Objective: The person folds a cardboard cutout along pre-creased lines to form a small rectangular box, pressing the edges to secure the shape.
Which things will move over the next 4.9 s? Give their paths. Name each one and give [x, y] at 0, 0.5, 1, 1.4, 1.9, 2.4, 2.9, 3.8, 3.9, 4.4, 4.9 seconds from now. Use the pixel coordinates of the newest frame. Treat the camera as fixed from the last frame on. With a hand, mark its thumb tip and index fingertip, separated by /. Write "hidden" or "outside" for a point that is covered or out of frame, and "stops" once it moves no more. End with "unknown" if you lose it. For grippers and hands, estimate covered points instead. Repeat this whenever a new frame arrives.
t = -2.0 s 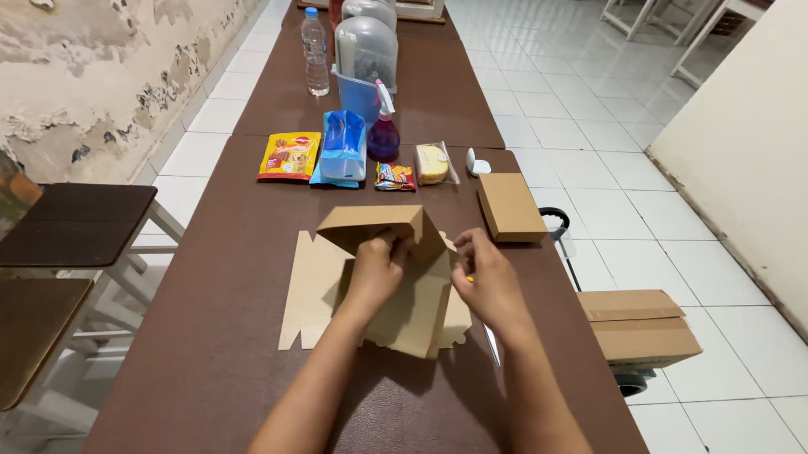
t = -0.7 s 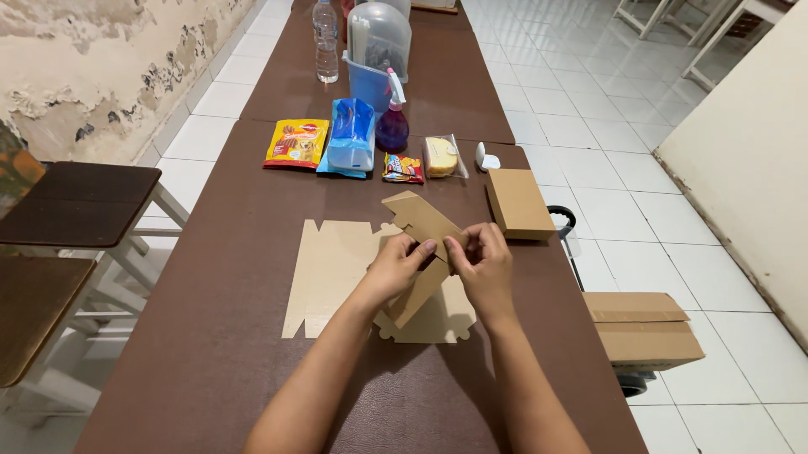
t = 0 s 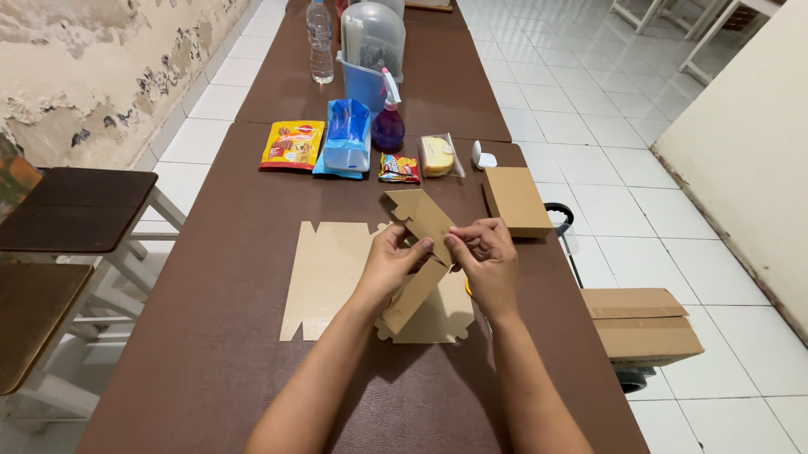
brown cardboard box with hinged lid: [420, 256] [419, 243] [388, 287] [385, 288] [381, 288] [388, 288] [390, 291] [390, 293] [390, 292] [387, 290] [385, 285]
left hand: [428, 240]/[427, 230] [421, 253]/[419, 230] [410, 269]/[411, 246] [423, 246]/[416, 252] [423, 243]/[420, 255] [424, 247]/[425, 240] [430, 256]/[429, 245] [426, 255]/[427, 240] [427, 256]/[427, 240] [424, 256]/[424, 244] [423, 294]/[436, 238]
right hand: [449, 238]/[451, 233] [448, 243]/[456, 216] [443, 250]/[443, 227] [444, 254]/[431, 248] [439, 254]/[430, 245] [443, 264]/[443, 255] [440, 270]/[453, 253] [441, 270]/[447, 261] [442, 271]/[446, 263] [439, 268]/[449, 263] [447, 266]/[456, 239]

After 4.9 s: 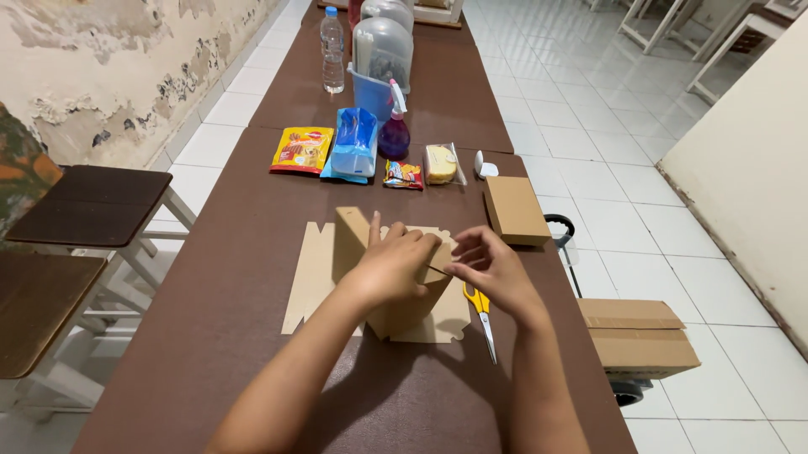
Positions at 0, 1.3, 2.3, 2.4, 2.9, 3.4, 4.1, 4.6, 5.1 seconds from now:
brown cardboard box with hinged lid: [385, 284] [422, 274] [418, 297] [413, 299] [406, 288] [405, 287] [406, 279] [404, 266] [432, 243]
left hand: [421, 295]/[436, 240] [410, 311]/[417, 234] [394, 256]/[399, 259] [392, 256]/[397, 260] [378, 254]/[386, 255] [372, 247]/[378, 251] [367, 240]/[368, 247] [355, 233]/[365, 240] [399, 290]/[348, 234]
right hand: [445, 267]/[455, 242] [427, 260]/[443, 230] [428, 261]/[420, 257] [428, 262]/[419, 257] [428, 257]/[426, 250] [447, 250]/[436, 249] [462, 250]/[444, 245] [479, 230]/[451, 234] [484, 242]/[498, 239]

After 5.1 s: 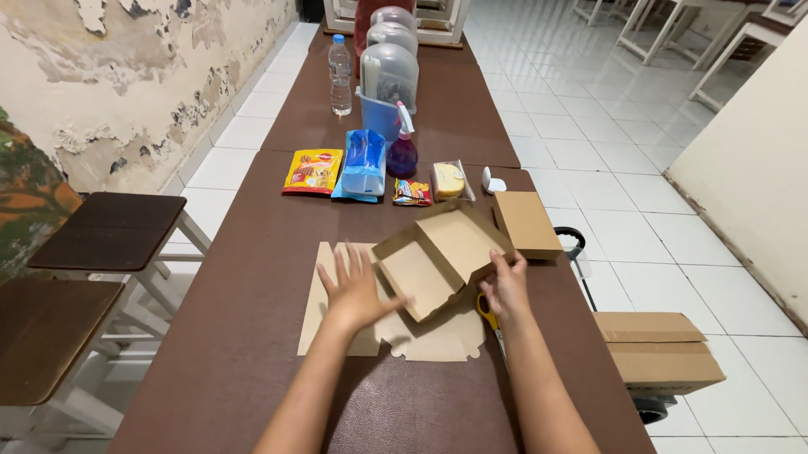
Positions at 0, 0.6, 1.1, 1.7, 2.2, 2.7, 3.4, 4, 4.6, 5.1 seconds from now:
brown cardboard box with hinged lid: [442, 256] [417, 244] [425, 241] [399, 247] [420, 246] [464, 241] [534, 205] [532, 195] stops
flat cardboard cutout: [394, 322] [394, 322] [394, 322] [394, 322] [394, 322] [394, 322] [394, 322] [422, 244] [386, 216] [369, 246]
yellow-handled scissors: [494, 324] [494, 324] [494, 324] [494, 324] [494, 324] [494, 324] [494, 324] [500, 270] [489, 255] [466, 256]
left hand: [412, 305]/[359, 251] [422, 289]/[399, 255] [422, 281]/[428, 257] [414, 285]/[409, 268] [406, 290]/[398, 226] [398, 285]/[371, 222] [402, 286]/[387, 248] [425, 291]/[418, 254] [443, 296]/[436, 260] [441, 296]/[440, 268]
right hand: [494, 254]/[508, 250] [442, 282]/[428, 246] [440, 270]/[448, 236] [419, 289]/[418, 251] [440, 279]/[453, 241] [495, 273]/[498, 233] [524, 248]/[530, 216] [488, 291]/[501, 274] [496, 295]/[486, 291] [489, 295]/[478, 287]

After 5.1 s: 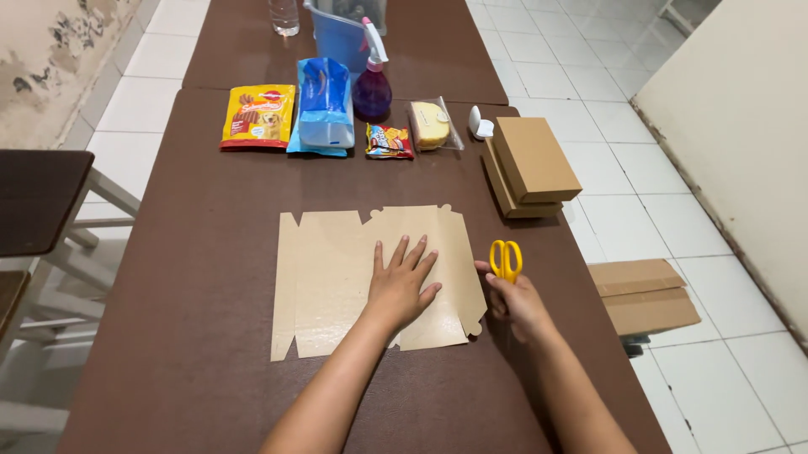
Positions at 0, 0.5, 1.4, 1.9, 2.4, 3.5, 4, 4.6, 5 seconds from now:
flat cardboard cutout: [376, 280] [362, 279] [369, 278] [369, 275] [364, 278] [369, 286] [370, 296] [430, 296] [403, 291]
yellow-handled scissors: [508, 277] [436, 305] [477, 284] [454, 212] [475, 298] [471, 270] [494, 342] [526, 304] [455, 289]
left hand: [439, 285]/[435, 251] [421, 266]/[420, 228] [426, 278]/[418, 239] [427, 279]/[420, 240] [424, 276]/[419, 239] [422, 277]/[420, 245] [434, 289]/[425, 257] [410, 270]/[405, 238] [397, 250]/[401, 248]
right hand: [490, 279]/[476, 268] [443, 315]/[439, 263] [471, 276]/[475, 281] [452, 207]/[451, 210] [467, 290]/[470, 287] [461, 258]/[462, 258] [469, 320]/[478, 309] [496, 290]/[517, 284] [447, 284]/[448, 282]

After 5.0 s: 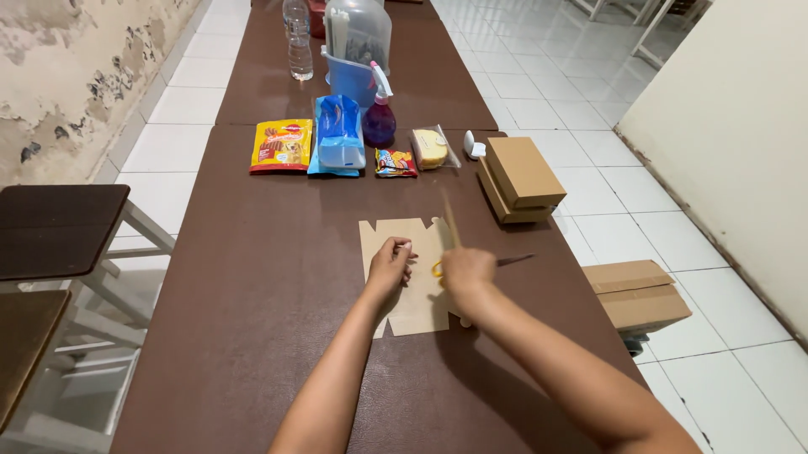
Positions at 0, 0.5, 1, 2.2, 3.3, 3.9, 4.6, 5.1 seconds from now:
flat cardboard cutout: [417, 275] [417, 268] [419, 269] [414, 268] [417, 271] [425, 299] [410, 266] [405, 280]
yellow-handled scissors: [461, 266] [460, 294] [482, 273] [485, 295] [490, 298] [557, 284] [497, 288] [486, 295]
left hand: [409, 246]/[412, 245] [430, 269]/[419, 232] [431, 269]/[425, 242] [431, 266]/[425, 243] [427, 264]/[426, 247] [431, 240]/[439, 241] [345, 256]/[337, 248] [396, 254]/[379, 232]
right hand: [454, 275]/[455, 273] [443, 300]/[450, 284] [479, 266]/[479, 271] [488, 287]/[487, 290] [482, 291]/[487, 291] [546, 277]/[552, 262] [476, 282]/[488, 274] [461, 292]/[483, 286]

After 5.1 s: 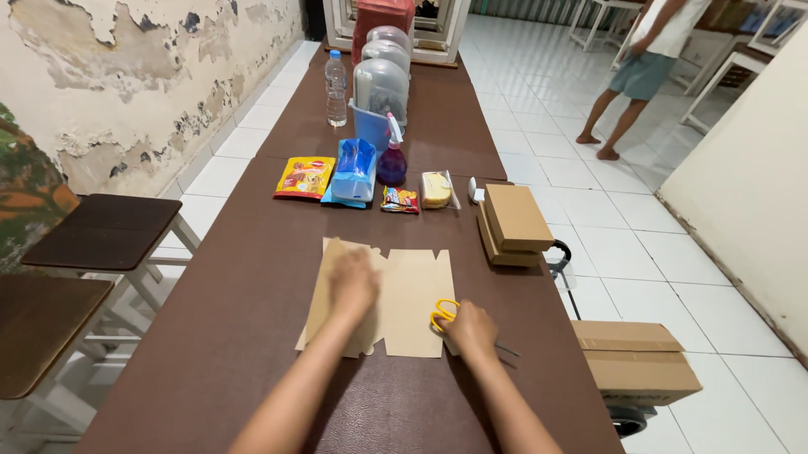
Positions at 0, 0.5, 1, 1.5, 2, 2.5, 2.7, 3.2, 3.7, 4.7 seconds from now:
flat cardboard cutout: [381, 300] [373, 300] [366, 296] [371, 295] [374, 291] [374, 291] [374, 292] [376, 291] [378, 296] [429, 291]
yellow-handled scissors: [460, 325] [455, 324] [446, 331] [459, 306] [450, 248] [458, 304] [458, 330] [451, 247] [456, 305] [501, 304]
left hand: [376, 274]/[363, 253] [451, 282]/[417, 274] [426, 290]/[412, 248] [420, 317]/[418, 267] [421, 311]/[416, 260] [423, 309]/[420, 262] [424, 308]/[421, 263] [424, 305]/[421, 261] [421, 285]/[422, 265] [432, 296]/[422, 278]
right hand: [434, 319]/[459, 317] [437, 325]/[455, 311] [426, 330]/[437, 313] [453, 300]/[453, 302] [448, 242]/[447, 243] [448, 300]/[455, 297] [457, 321]/[457, 325] [451, 240]/[450, 241] [454, 302]/[454, 299] [476, 302]/[498, 300]

